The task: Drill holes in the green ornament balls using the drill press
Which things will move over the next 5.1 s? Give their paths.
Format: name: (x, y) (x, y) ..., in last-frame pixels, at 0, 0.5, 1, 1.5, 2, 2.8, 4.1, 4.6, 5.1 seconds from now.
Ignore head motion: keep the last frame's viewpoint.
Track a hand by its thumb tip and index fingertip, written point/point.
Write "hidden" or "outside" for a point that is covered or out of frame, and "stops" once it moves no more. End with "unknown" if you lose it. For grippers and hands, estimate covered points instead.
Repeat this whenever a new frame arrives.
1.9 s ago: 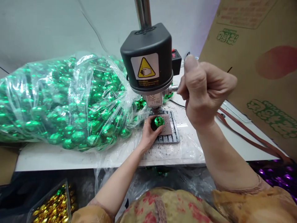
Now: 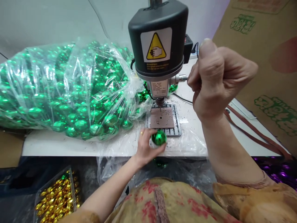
green faceted ornament ball: (159, 138) (163, 165) stops
green faceted ornament ball: hidden hidden (147, 96) (148, 115) (153, 113) (160, 114) stops
drill press lever with red knob: (205, 76) (204, 74) (205, 73) (205, 73) (206, 75) (206, 74) (199, 90) (198, 92) (197, 93)
left hand: (166, 142)/(160, 133) (146, 114)/(151, 110) (147, 100)/(149, 95) (145, 113)/(146, 107) (155, 113)/(151, 107) (165, 119)/(158, 108) (166, 118)/(160, 110) stops
right hand: (204, 42)/(192, 86) (203, 46)/(190, 85) (202, 47)/(191, 86) (202, 44)/(191, 86) (206, 47)/(191, 87) (205, 48)/(191, 88) (204, 72)/(195, 104) unknown

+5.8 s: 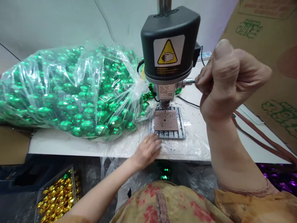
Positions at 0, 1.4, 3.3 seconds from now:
green faceted ornament ball: hidden (158, 113) (166, 117)
drill press lever with red knob: (216, 74) (218, 80) (207, 102)
left hand: (160, 148)/(163, 142) (160, 115)/(154, 108) (170, 122)/(164, 112)
right hand: (218, 46)/(201, 85) (218, 54)/(200, 91) (205, 86)/(200, 108)

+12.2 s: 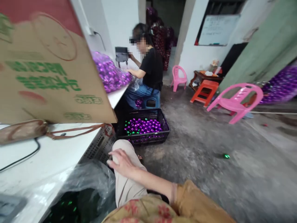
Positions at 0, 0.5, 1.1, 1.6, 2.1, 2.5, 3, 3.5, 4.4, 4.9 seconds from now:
clear plastic collection bag: (77, 195) outside outside stops
right hand: (109, 161)/(111, 154) (90, 179)/(93, 170) outside outside outside outside unknown

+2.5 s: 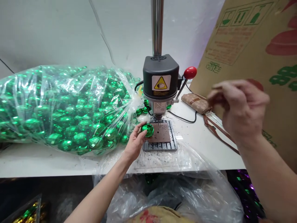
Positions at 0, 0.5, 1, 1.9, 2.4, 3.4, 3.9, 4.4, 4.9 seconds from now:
green faceted ornament ball: (148, 130) (154, 127) (159, 130) (159, 130) (160, 130) (159, 130) (161, 187) hidden hidden
drill press lever with red knob: (190, 73) hidden hidden (187, 106) (190, 111) (189, 103) (188, 95) stops
left hand: (146, 128)/(145, 121) (156, 128)/(152, 121) (162, 133)/(158, 124) (163, 134)/(158, 125) (163, 135)/(159, 125) (162, 134)/(158, 125) (161, 202)/(169, 189) (147, 112)/(148, 112) (148, 111)/(146, 105)

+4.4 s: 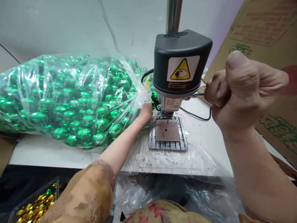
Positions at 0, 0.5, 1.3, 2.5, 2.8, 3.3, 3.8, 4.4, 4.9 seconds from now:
green faceted ornament ball: hidden (150, 102) (164, 125) (168, 127) (168, 127) (167, 127) (171, 161) hidden hidden
drill press lever with red knob: (225, 87) (229, 85) (239, 82) (221, 111) (218, 116) (213, 122) (231, 84) (233, 82) (236, 82)
left hand: (153, 106)/(154, 106) (155, 106)/(152, 99) (167, 130)/(161, 121) (171, 132)/(167, 121) (171, 132)/(166, 121) (171, 132)/(166, 121) (175, 166)/(173, 151) (145, 125)/(149, 118) (150, 120)/(145, 118)
right hand: (229, 56)/(220, 100) (230, 56)/(222, 98) (246, 53)/(227, 98) unknown

